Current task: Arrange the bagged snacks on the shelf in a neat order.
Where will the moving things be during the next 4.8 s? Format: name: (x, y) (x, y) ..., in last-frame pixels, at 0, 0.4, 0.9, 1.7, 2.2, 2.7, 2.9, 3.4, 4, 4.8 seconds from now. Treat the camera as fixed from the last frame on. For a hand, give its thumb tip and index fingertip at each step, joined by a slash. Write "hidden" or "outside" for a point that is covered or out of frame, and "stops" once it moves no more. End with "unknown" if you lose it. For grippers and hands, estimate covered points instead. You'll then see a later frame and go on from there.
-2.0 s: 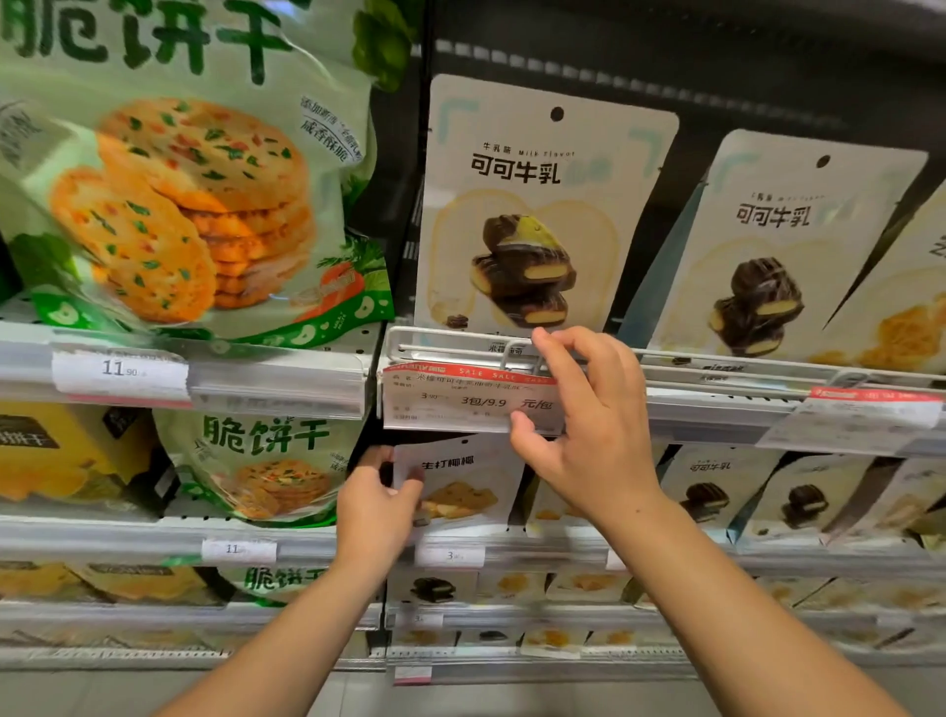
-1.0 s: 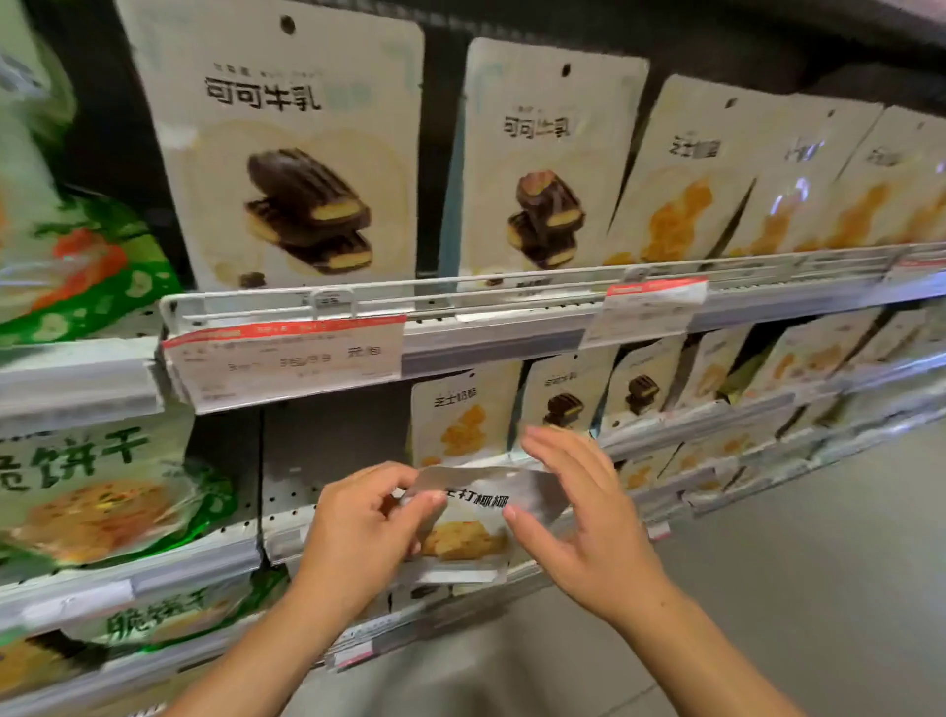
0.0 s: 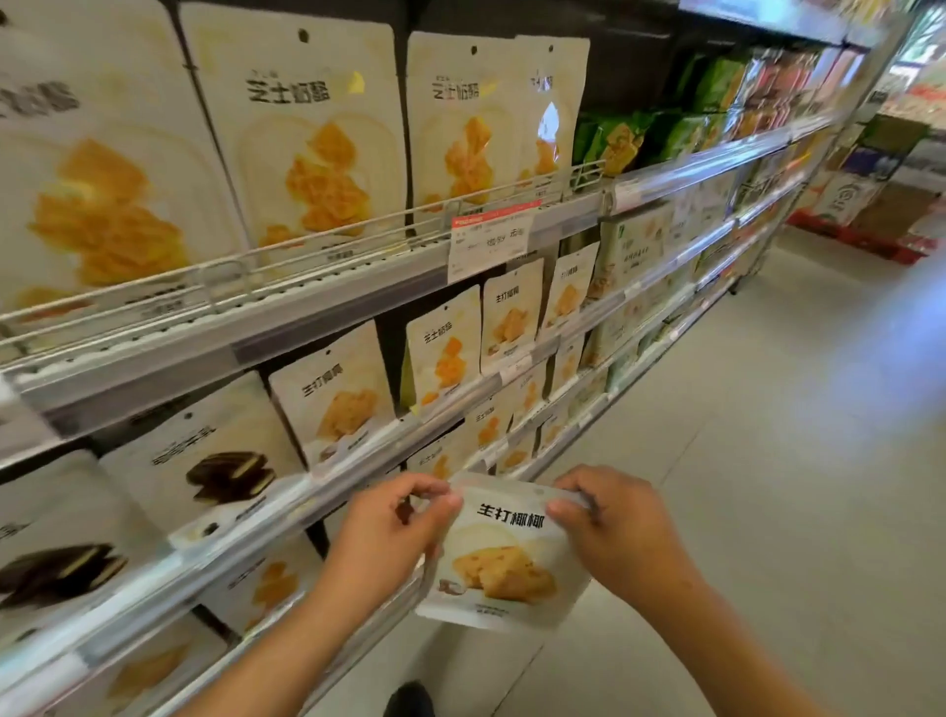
white coconut cracker pouch: (503, 554) (550, 410) (551, 371) (443, 354) (431, 345) (432, 361) (431, 360) (437, 355) stops
white cheese snack pouch: (445, 349) (454, 324) (474, 332) (450, 483) (452, 488) (449, 470) (453, 461) (470, 481) outside outside
left hand: (455, 498)/(458, 497) (446, 350)/(422, 336) (430, 336)/(422, 339) (386, 511)/(402, 511) (397, 514)/(407, 511) (394, 492)/(399, 483) (401, 484)/(404, 478) (410, 501)/(423, 484) outside outside
right hand: (546, 501)/(551, 509) (578, 372)/(578, 379) (570, 333)/(573, 335) (463, 303)/(465, 308) (446, 305)/(453, 307) (446, 321)/(441, 315) (444, 324)/(436, 313) (438, 461)/(425, 461) outside outside

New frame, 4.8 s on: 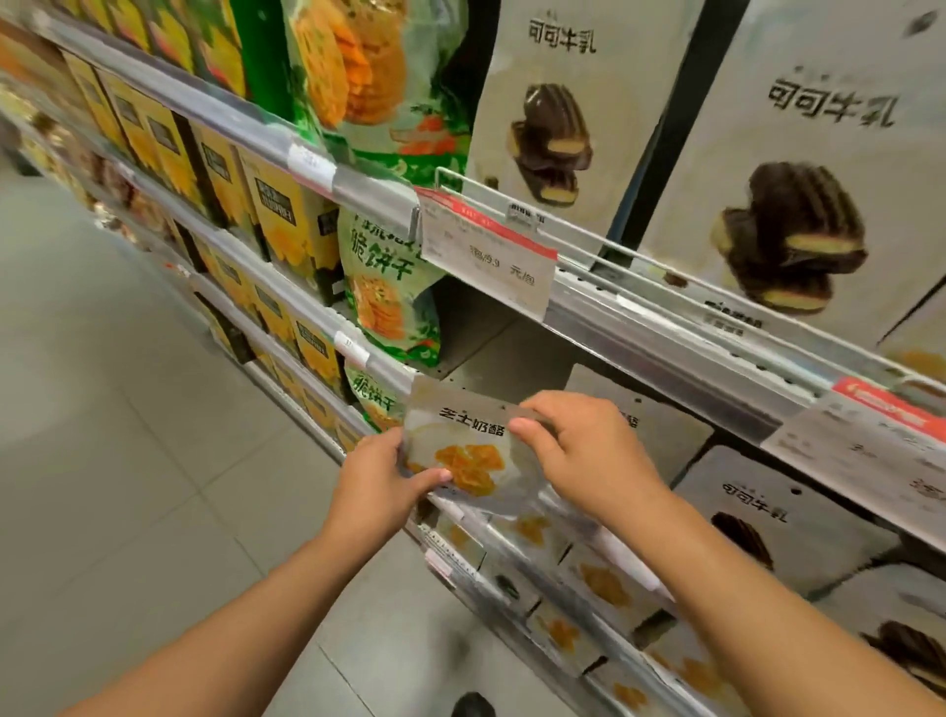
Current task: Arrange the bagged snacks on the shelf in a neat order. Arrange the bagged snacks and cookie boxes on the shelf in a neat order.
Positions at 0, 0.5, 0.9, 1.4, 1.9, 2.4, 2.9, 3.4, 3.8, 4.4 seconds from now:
white cheese snack pouch: (470, 449) (486, 363) (507, 385) (501, 380) (500, 364) hidden hidden hidden hidden hidden
left hand: (450, 472)/(428, 446) (473, 379)/(454, 368) (479, 401)/(464, 386) (470, 398)/(459, 393) (458, 424)/(455, 426) outside outside unknown
right hand: (513, 417)/(513, 427) (516, 348)/(523, 362) unknown

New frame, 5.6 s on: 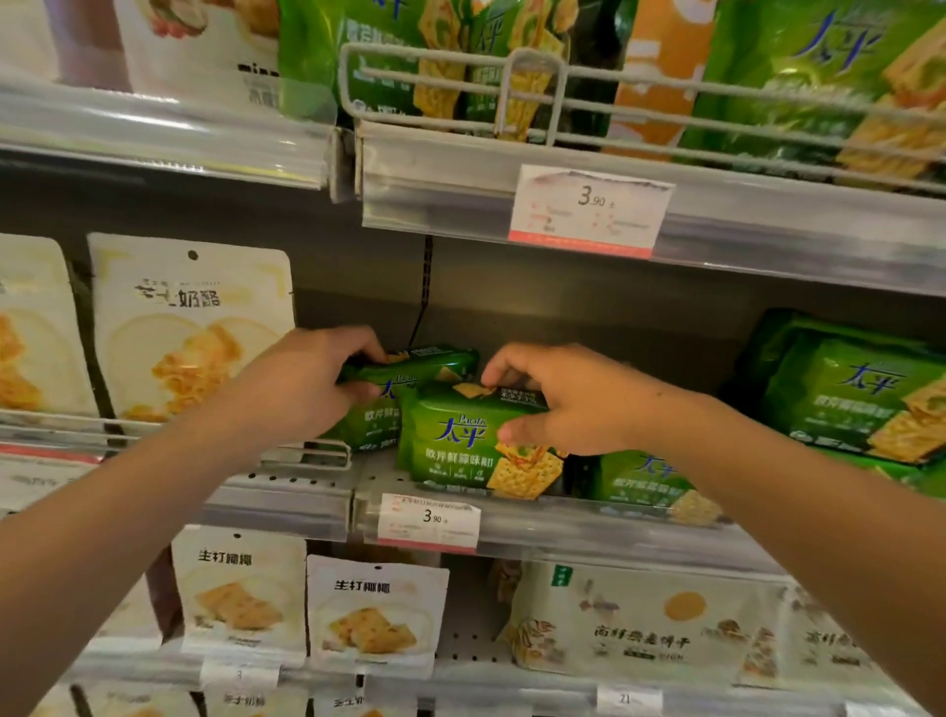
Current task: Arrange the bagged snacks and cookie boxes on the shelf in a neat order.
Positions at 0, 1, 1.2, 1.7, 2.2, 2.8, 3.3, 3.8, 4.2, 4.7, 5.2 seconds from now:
green cracker pack: (392, 392) (505, 380) stops
green cracker pack: (480, 441) (519, 451) (520, 451) (512, 438) stops
green cracker pack: (370, 59) (370, 59) (370, 59) (370, 59) (370, 59) (384, 59) (390, 45) (424, 29) (429, 54) (466, 68) hidden
green cracker pack: (517, 67) (517, 67) (517, 67) (517, 67) (517, 67) (531, 78) (577, 34) (598, 29) (594, 49) (613, 51) (588, 25)
left hand: (376, 389)/(384, 368) (532, 459)/(533, 379) (531, 462)/(533, 381) (575, 307)/(578, 262) (479, 180)/(463, 47) (400, 8)/outside (411, 2)/outside outside outside/(582, 13) outside/(643, 7) (750, 145)/(771, 12)
right hand: (491, 436)/(476, 383) (649, 487)/(605, 379) (647, 487)/(604, 378) (664, 329)/(610, 268) (606, 107)/(598, 28) (525, 12)/outside (645, 0)/outside outside (789, 58)/outside (792, 50)/outside (899, 142)/(882, 41)

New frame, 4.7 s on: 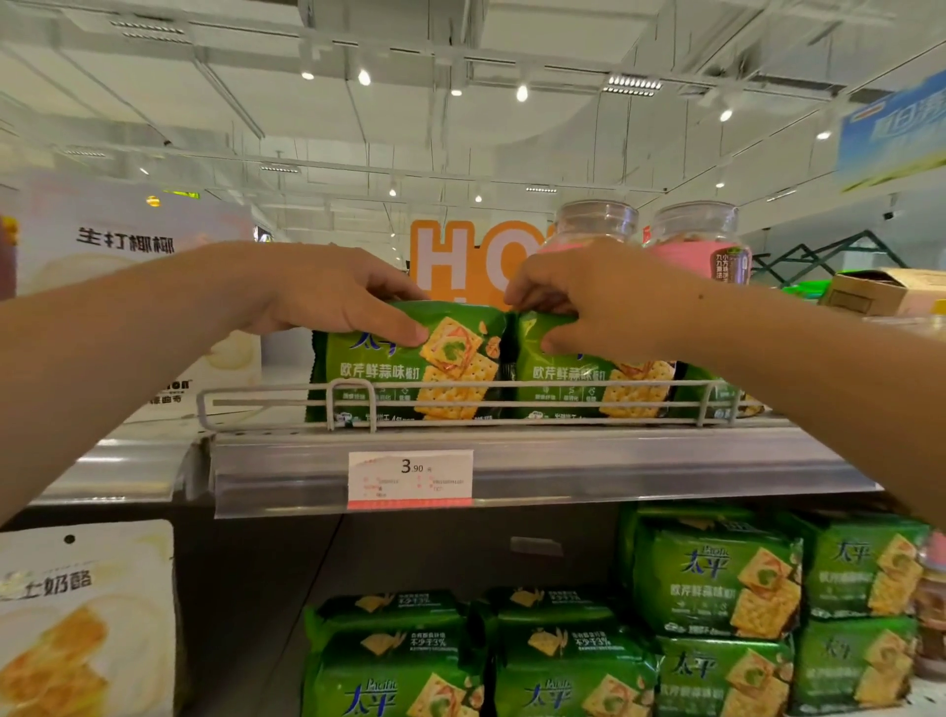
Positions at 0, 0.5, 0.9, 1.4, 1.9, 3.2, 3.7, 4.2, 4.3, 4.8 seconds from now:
green cracker pack: (414, 364) (393, 351) (393, 351) (393, 351) (393, 351) hidden hidden hidden hidden hidden
pink-label cookie jar: (594, 237) (594, 237) (594, 237) (594, 237) (605, 262) outside outside outside outside outside
pink-label cookie jar: (698, 247) (698, 247) (698, 247) (698, 247) (702, 262) outside outside outside outside outside
left hand: (425, 342)/(438, 327) (517, 421)/(513, 334) (559, 462)/(541, 381) (626, 382)/(556, 372) (660, 246)/(597, 183) outside outside outside outside outside
right hand: (539, 348)/(501, 302) (620, 405)/(584, 348) (701, 445)/(673, 379) (777, 364)/(753, 312) (720, 202)/(709, 182) outside outside outside outside outside

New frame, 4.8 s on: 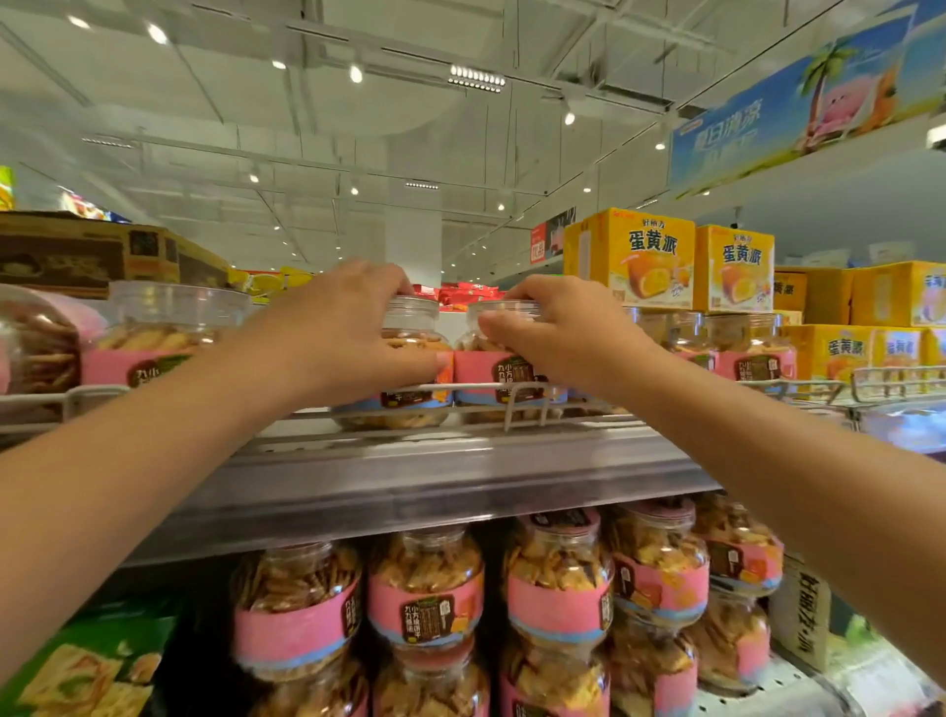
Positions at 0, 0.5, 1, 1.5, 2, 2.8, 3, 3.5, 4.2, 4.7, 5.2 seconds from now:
pink-label cookie jar: (41, 352) (41, 352) (41, 352) (18, 364) (14, 348) outside outside (206, 189) (390, 237) (380, 233) (381, 233)
pink-label cookie jar: (170, 340) (170, 340) (170, 340) (170, 340) (176, 366) (175, 368) (175, 353) (368, 173) (517, 238) (504, 239) (504, 239)
left hand: (460, 357)/(418, 291) (360, 358)/(328, 298) outside (27, 323)/outside (27, 296)/outside outside/(30, 303) outside/(20, 281) (192, 90)/(210, 79) (440, 155)/(416, 175) (414, 187)/(370, 175) (414, 200)/(380, 197)
right hand: (480, 308)/(497, 313) (459, 307)/(462, 272) (168, 375)/(205, 386) (127, 281)/(178, 243) (123, 300)/(166, 294) (101, 315)/(158, 301) (99, 295)/(153, 281) (304, 84)/(352, 94) (479, 183)/(494, 199) (468, 174)/(483, 180) (483, 185)/(488, 175)

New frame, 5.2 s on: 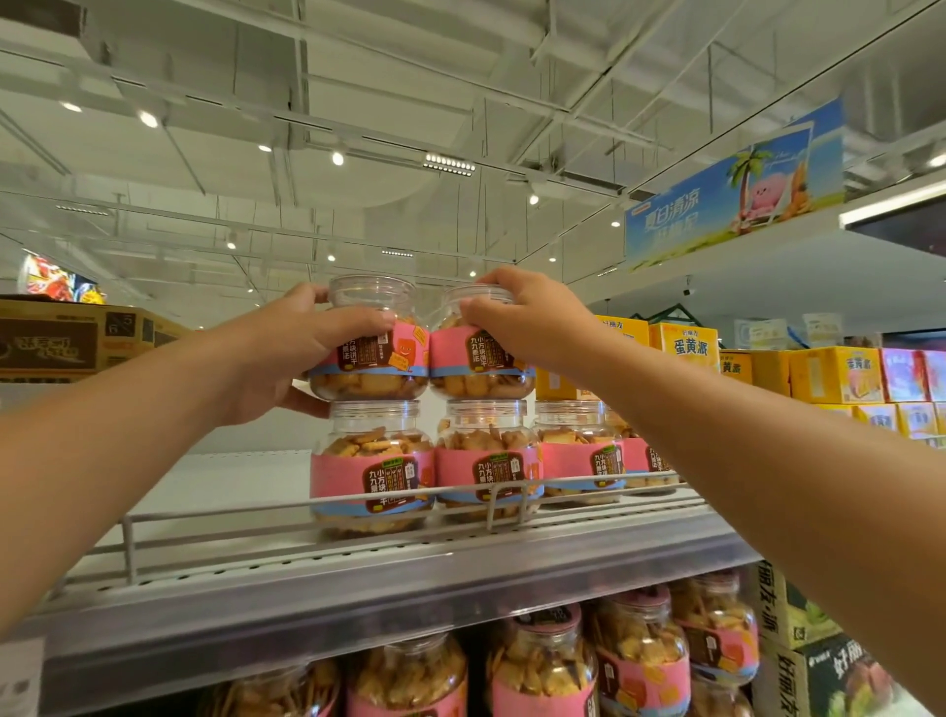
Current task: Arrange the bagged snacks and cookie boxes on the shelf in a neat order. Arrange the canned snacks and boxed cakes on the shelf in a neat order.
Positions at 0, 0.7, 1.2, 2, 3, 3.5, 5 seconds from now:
yellow egg-yolk pie box: (599, 352) (599, 352) (599, 352) (599, 352) (688, 346) (875, 429) (754, 372)
yellow egg-yolk pie box: (686, 349) (686, 349) (686, 349) (686, 349) (817, 353) outside (814, 373)
left hand: (403, 323)/(369, 308) (588, 530)/(613, 471) (672, 539)/(636, 481) (654, 355)/(606, 295) (711, 378)/(702, 302) (907, 468)/(892, 383) (797, 386)/(774, 345)
right hand: (463, 300)/(466, 287) (646, 444)/(638, 393) (736, 499)/(706, 456) (709, 359)/(704, 304) (827, 381)/(806, 307) outside (824, 385)/(792, 352)

